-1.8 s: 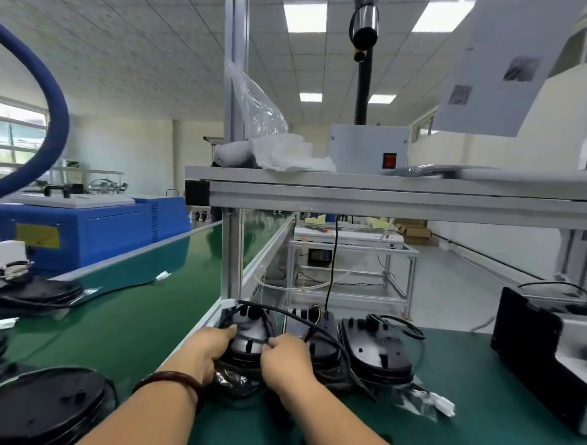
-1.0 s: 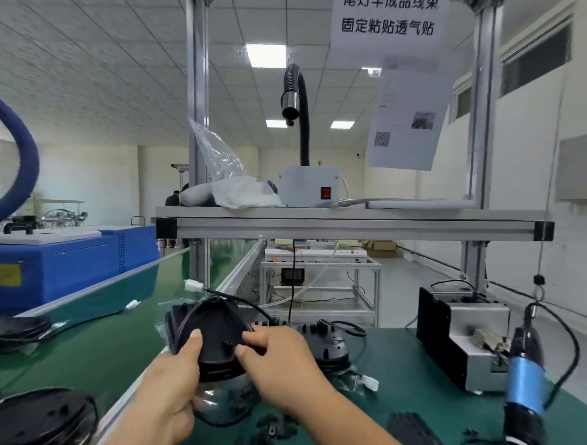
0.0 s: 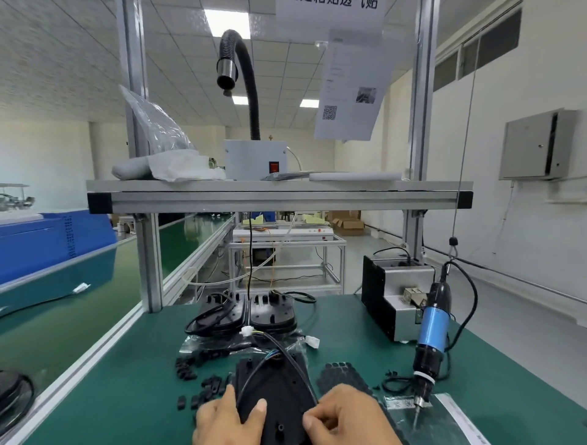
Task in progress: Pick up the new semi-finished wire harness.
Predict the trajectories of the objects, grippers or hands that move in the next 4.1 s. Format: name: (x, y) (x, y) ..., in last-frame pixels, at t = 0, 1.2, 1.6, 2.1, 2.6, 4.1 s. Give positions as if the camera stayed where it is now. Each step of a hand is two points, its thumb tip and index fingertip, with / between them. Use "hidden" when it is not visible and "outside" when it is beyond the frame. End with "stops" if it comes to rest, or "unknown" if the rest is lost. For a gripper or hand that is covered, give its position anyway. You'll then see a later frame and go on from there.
left hand: (258, 387)/(228, 370) (273, 296)/(280, 288) (277, 315)/(280, 333) (269, 271)/(279, 266) (221, 228)/(231, 226) (273, 359)/(238, 369)
right hand: (299, 395)/(297, 394) (339, 235)/(338, 254) (348, 232)/(349, 254) (321, 238)/(319, 253) (325, 322)/(319, 341) (345, 317)/(341, 292)

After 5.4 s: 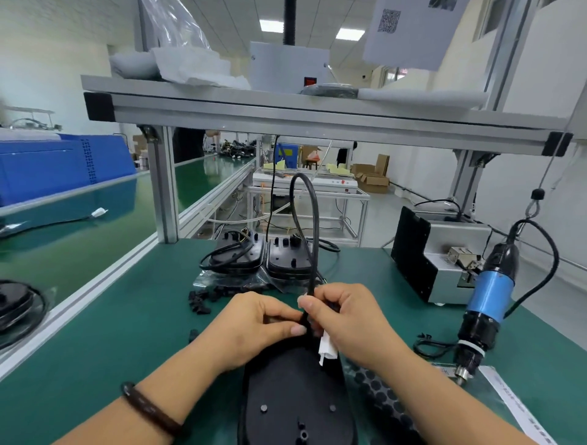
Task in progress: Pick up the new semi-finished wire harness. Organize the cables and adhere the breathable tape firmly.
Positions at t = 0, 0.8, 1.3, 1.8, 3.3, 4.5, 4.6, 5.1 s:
black oval tail light housing with cable: (295, 395) (297, 389) (293, 376) (296, 367) (299, 387) (300, 395) (300, 395) (297, 390)
small black cable clamp: hidden hidden hidden hidden (288, 309) (279, 327) stops
left hand: (304, 330)/(310, 316) (234, 300)/(237, 309) (279, 318)/(284, 310) (285, 321)/(294, 316) (282, 323)/(287, 304) (276, 317)/(287, 313) (277, 316)/(286, 308) (284, 333)/(285, 316)
right hand: (299, 297)/(314, 322) (330, 309)/(330, 319) (280, 326)/(280, 331) (279, 315)/(275, 310) (283, 306)/(284, 304) (273, 317)/(279, 325) (276, 314)/(281, 321) (276, 320)/(280, 321)

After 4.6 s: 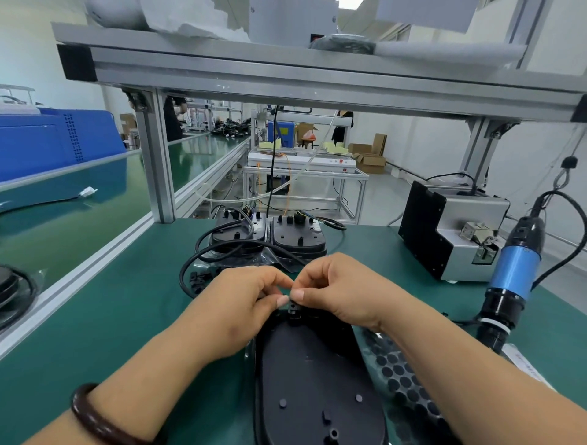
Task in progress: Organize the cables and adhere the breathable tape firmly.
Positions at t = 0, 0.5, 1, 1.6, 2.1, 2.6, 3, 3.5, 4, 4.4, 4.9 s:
left hand: (289, 296)/(299, 289) (298, 314)/(299, 297) (295, 321)/(299, 308) (296, 318)/(300, 305) (296, 316)/(305, 298) (296, 313)/(306, 281) (287, 312)/(303, 288) (294, 299)/(286, 280) (289, 303)/(300, 281) (290, 302)/(302, 290) (290, 307)/(289, 294)
right hand: (288, 295)/(294, 302) (289, 301)/(293, 302) (435, 290)/(438, 293) (444, 303)/(441, 308) (289, 295)/(303, 304) (288, 305)/(302, 315) (282, 311)/(304, 311) (282, 303)/(288, 303) (287, 298)/(298, 307) (289, 295)/(302, 308) (291, 295)/(297, 301)

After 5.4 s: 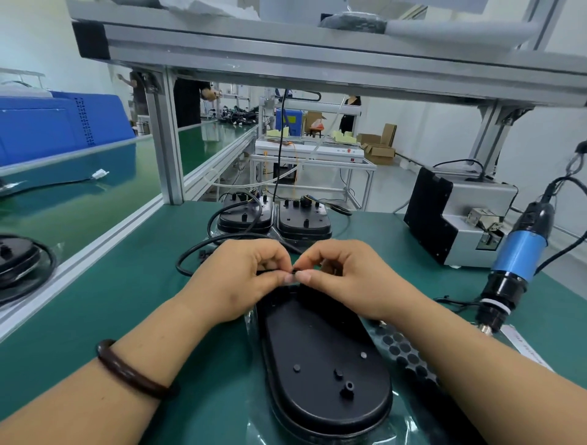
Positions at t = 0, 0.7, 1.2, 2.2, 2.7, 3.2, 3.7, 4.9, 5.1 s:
sheet of round black stickers: (408, 356) (408, 356) (408, 356) (408, 356) (408, 356) (408, 356) (408, 356) (409, 332) (396, 323)
left hand: (293, 278)/(291, 272) (301, 307)/(278, 271) (300, 307)/(283, 261) (305, 288)/(308, 260) (308, 284)/(298, 267) (307, 289)/(298, 272) (308, 293)/(311, 274) (306, 291)/(300, 282) (306, 291)/(299, 280)
right hand: (294, 272)/(295, 274) (294, 278)/(294, 282) (297, 285)/(303, 293) (297, 287)/(304, 290) (315, 267)/(303, 267) (300, 276)/(304, 283) (294, 276)/(313, 287) (376, 349)/(366, 303) (356, 306)/(355, 273)

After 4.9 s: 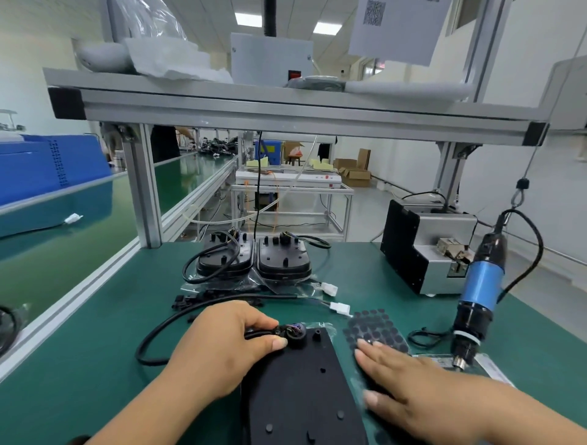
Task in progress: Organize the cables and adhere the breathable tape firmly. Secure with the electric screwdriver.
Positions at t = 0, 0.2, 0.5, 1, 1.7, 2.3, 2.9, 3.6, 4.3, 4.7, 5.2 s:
blue and black electric screwdriver: (482, 285) (482, 285) (482, 285) (493, 276) (315, 212) (316, 213) (313, 213) (310, 213) stops
sheet of round black stickers: (390, 372) (378, 362) (368, 374) stops
right hand: (359, 395)/(348, 344) (337, 348)/(335, 312) (522, 236)/(541, 246) (482, 245)/(473, 272) (290, 193)/(299, 190) (292, 195)/(300, 192) (289, 197)/(298, 194) (286, 195)/(294, 192) stops

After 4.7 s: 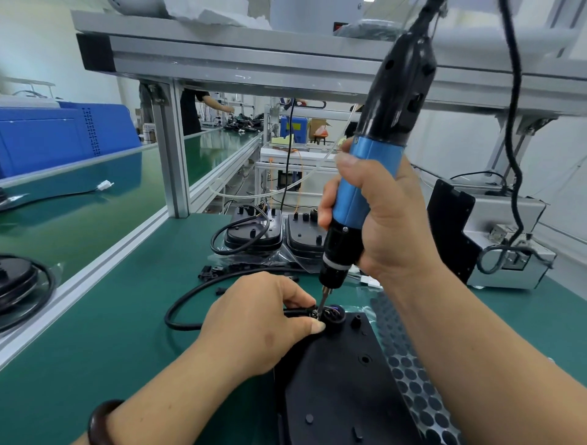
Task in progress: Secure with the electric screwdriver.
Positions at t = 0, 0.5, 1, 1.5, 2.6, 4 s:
black oval tail light housing with cable: (342, 384) (342, 384) (341, 385) (341, 384) (340, 386) (330, 396)
blue and black electric screwdriver: (367, 182) (368, 180) (362, 178) (356, 180) (351, 179) (343, 185)
left hand: (329, 323)/(317, 306) (329, 324)/(317, 309) (328, 322)/(314, 311) (328, 322)/(312, 312) (321, 336)/(322, 299) (326, 332)/(329, 301)
right hand: (337, 157)/(344, 154) (337, 159)/(345, 154) (331, 158)/(339, 153) (322, 161)/(331, 156) (318, 161)/(329, 159) (310, 173)/(316, 169)

